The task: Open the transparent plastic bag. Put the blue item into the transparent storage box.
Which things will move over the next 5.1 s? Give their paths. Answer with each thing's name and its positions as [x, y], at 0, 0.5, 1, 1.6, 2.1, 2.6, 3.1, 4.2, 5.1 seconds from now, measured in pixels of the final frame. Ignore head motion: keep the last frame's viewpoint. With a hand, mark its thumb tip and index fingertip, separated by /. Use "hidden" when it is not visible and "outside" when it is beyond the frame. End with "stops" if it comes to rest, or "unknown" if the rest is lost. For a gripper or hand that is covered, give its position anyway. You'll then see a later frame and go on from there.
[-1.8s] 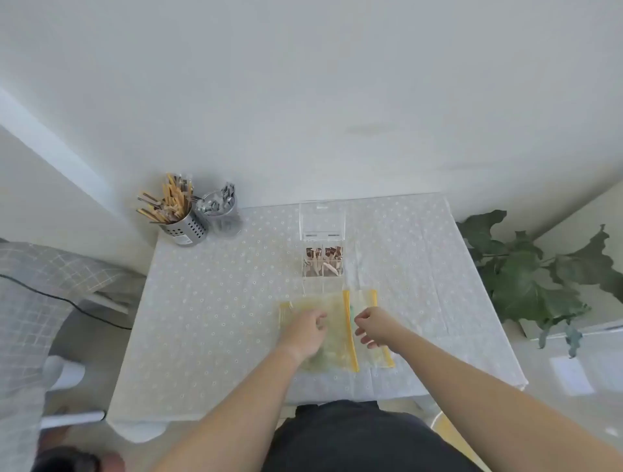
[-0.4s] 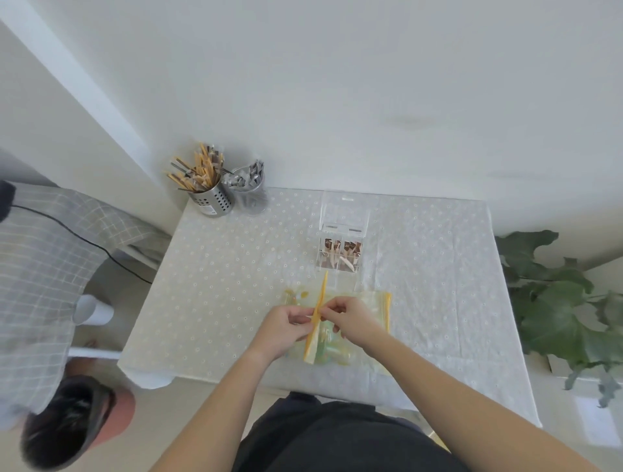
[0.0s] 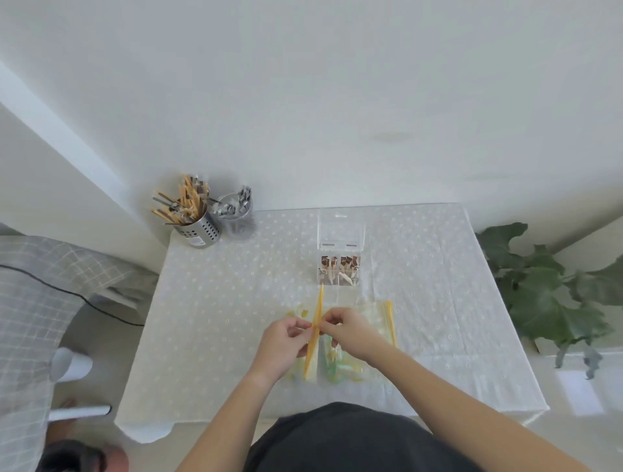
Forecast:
clear zip bag with yellow seal: [307, 336] [303, 336] [307, 342] [303, 348] [303, 350] [294, 335] [301, 343] [307, 321] [330, 325]
left hand: [312, 330]/[314, 330] [304, 328]/[307, 330] [306, 332]/[299, 344] [300, 334]/[299, 347] [297, 341]/[287, 351] [259, 336]/[245, 343] [281, 323]/[273, 327] [266, 319]/[280, 295] [304, 321]/[321, 294]
right hand: [323, 325]/[322, 332] [314, 327]/[317, 340] [315, 339]/[322, 346] [308, 340]/[319, 351] [313, 347]/[322, 355] [334, 329]/[344, 332] [323, 335]/[320, 334] [346, 324]/[335, 314] [328, 319]/[320, 308]

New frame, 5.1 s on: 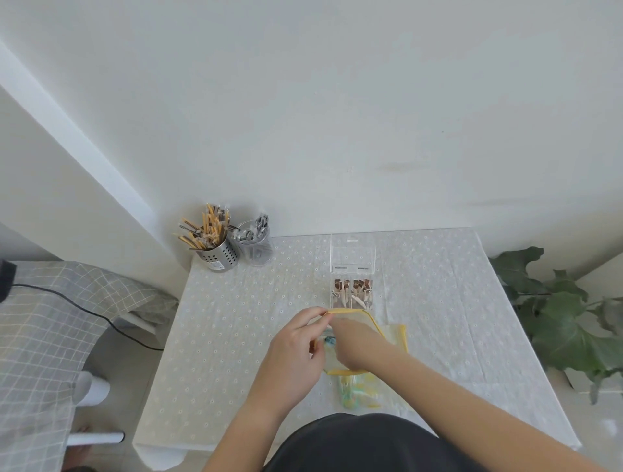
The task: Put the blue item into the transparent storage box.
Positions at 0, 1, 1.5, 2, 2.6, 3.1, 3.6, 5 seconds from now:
clear zip bag with yellow seal: [343, 343] [342, 356] [316, 347] [300, 351] [297, 353] [298, 353] [300, 351] [311, 346]
bunch of blue-and-white sachets: hidden hidden [325, 335] [343, 293] [339, 306] [335, 302] stops
left hand: [318, 338]/[333, 312] [317, 352]/[338, 323] [288, 347]/[296, 316] [267, 356]/[276, 327] [264, 361]/[273, 333] [267, 358]/[275, 331] [270, 357]/[278, 331] [285, 347]/[293, 318]
right hand: [341, 339]/[333, 328] [346, 346]/[342, 352] [338, 324]/[335, 328] [358, 288]/[356, 293] [351, 303]/[343, 308] [346, 294]/[342, 303] [351, 294]/[345, 301] [347, 296]/[350, 296]

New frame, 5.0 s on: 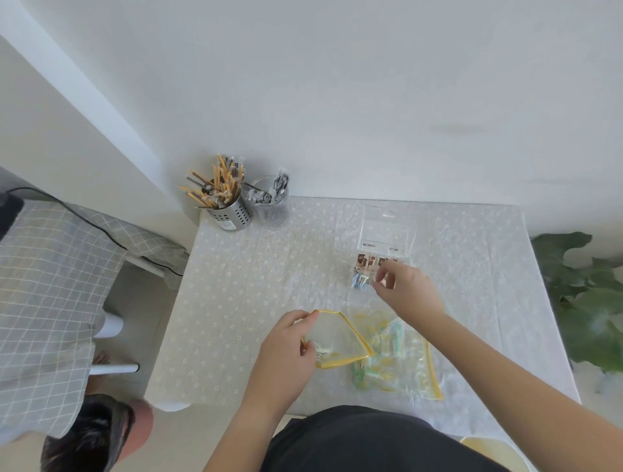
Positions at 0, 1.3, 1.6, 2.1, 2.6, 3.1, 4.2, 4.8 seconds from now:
clear zip bag with yellow seal: [335, 340] [369, 368] [357, 360] [329, 353] [324, 359] [322, 357] [328, 359] [339, 359]
bunch of blue-and-white sachets: hidden hidden [364, 346] [389, 284] [370, 282] [366, 279] [363, 284] [368, 288]
left hand: [306, 338]/[316, 306] [339, 364]/[357, 322] [327, 359]/[339, 316] [295, 359]/[300, 318] [290, 365]/[294, 326] [288, 362]/[289, 324] [293, 362]/[296, 325] [304, 359]/[311, 321]
right hand: [377, 284]/[382, 285] [369, 353]/[362, 350] [368, 342]/[368, 343] [395, 280]/[396, 279] [377, 275]/[378, 274] [376, 275]/[374, 278] [378, 283]/[377, 283] [378, 280]/[392, 290]

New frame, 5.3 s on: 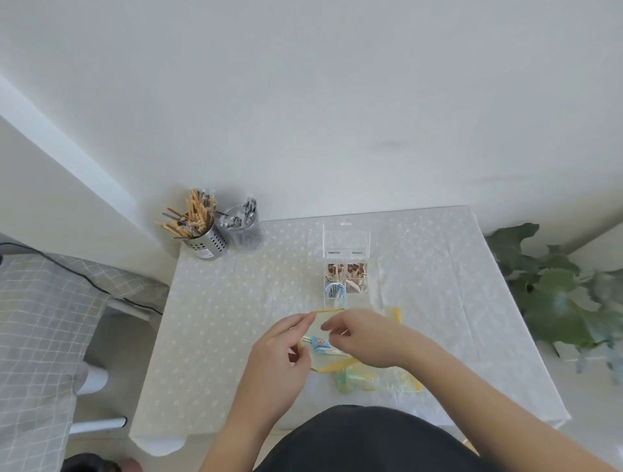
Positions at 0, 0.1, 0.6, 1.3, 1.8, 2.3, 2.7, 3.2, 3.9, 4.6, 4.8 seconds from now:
clear zip bag with yellow seal: [331, 343] [340, 341] [352, 350] [355, 356] [350, 359] [313, 345] [299, 347] [297, 350] [296, 338] [333, 351] [335, 359]
bunch of blue-and-white sachets: hidden hidden hidden hidden hidden [325, 326] [345, 272] [332, 283] [332, 290] stops
bunch of blue-and-white sachets: hidden hidden hidden hidden hidden hidden [289, 370] [286, 366] [287, 344] hidden hidden
left hand: [301, 344]/[316, 312] [306, 345]/[327, 312] [324, 352]/[349, 319] [327, 354]/[350, 321] [320, 358]/[340, 323] [284, 352]/[288, 313] [267, 360]/[270, 322] [266, 364]/[270, 326] [265, 352]/[270, 315] [307, 353]/[323, 317] [308, 361]/[325, 324]
right hand: [331, 333]/[322, 326] [334, 338]/[327, 324] [347, 339]/[348, 343] [351, 345]/[349, 342] [345, 349]/[341, 350] [324, 320]/[320, 320] [346, 266]/[347, 266] [335, 283]/[332, 285] [332, 275]/[325, 277] [327, 350]/[328, 352] [334, 351]/[337, 360]

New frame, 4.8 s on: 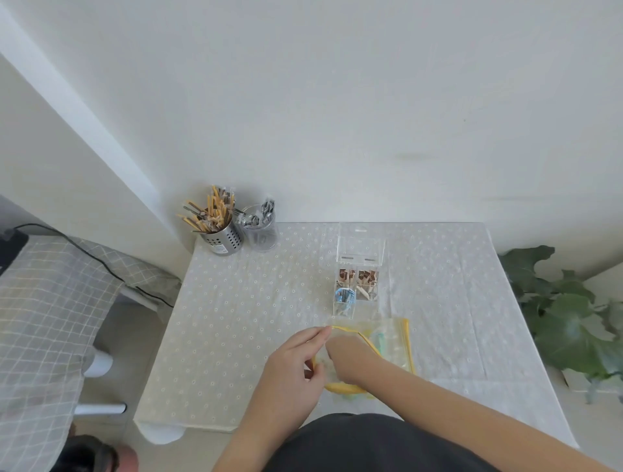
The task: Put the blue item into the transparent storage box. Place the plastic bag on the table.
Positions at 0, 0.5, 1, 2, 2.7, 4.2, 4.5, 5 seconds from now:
clear zip bag with yellow seal: [345, 360] [353, 363] [338, 355] [301, 351] [302, 349] [341, 312] [367, 320] [415, 336]
bunch of blue-and-white sachets: hidden hidden [331, 359] [343, 292] [340, 294] hidden hidden hidden
left hand: [318, 360]/[337, 325] [327, 366]/[347, 329] [306, 361]/[317, 321] [268, 364]/[272, 324] [270, 362]/[275, 323] [306, 311]/[302, 324] [329, 312]/[331, 314] [369, 298]/[357, 273]
right hand: [341, 354]/[344, 363] [349, 357]/[355, 366] [336, 345]/[333, 352] [351, 292]/[352, 300] [355, 293]/[349, 299] [396, 334]/[394, 343] [412, 330]/[401, 332] [460, 309]/[450, 303]

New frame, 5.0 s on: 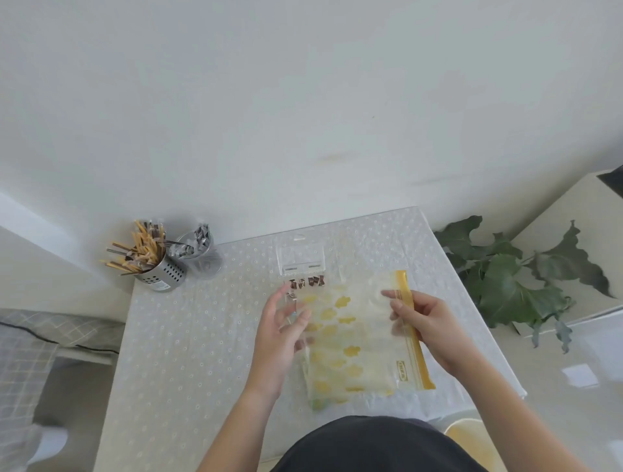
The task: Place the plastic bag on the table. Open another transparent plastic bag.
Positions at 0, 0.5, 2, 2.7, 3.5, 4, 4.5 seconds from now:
clear zip bag with yellow seal: [358, 338] [399, 311] [388, 295] stops
clear zip bag with yellow seal: [346, 387] [346, 387] [344, 358] [333, 363] [305, 371] stops
left hand: [309, 310]/[295, 287] [366, 324]/[363, 293] [336, 371]/[331, 344] [328, 338]/[330, 336] [298, 344]/[300, 349] [294, 351]/[301, 353] [298, 357]/[301, 364]
right hand: [394, 302]/[385, 297] [433, 299]/[433, 267] [374, 352]/[376, 345] [342, 351]/[337, 359] [299, 363]/[309, 369] [304, 363]/[311, 368] [306, 359]/[312, 373]

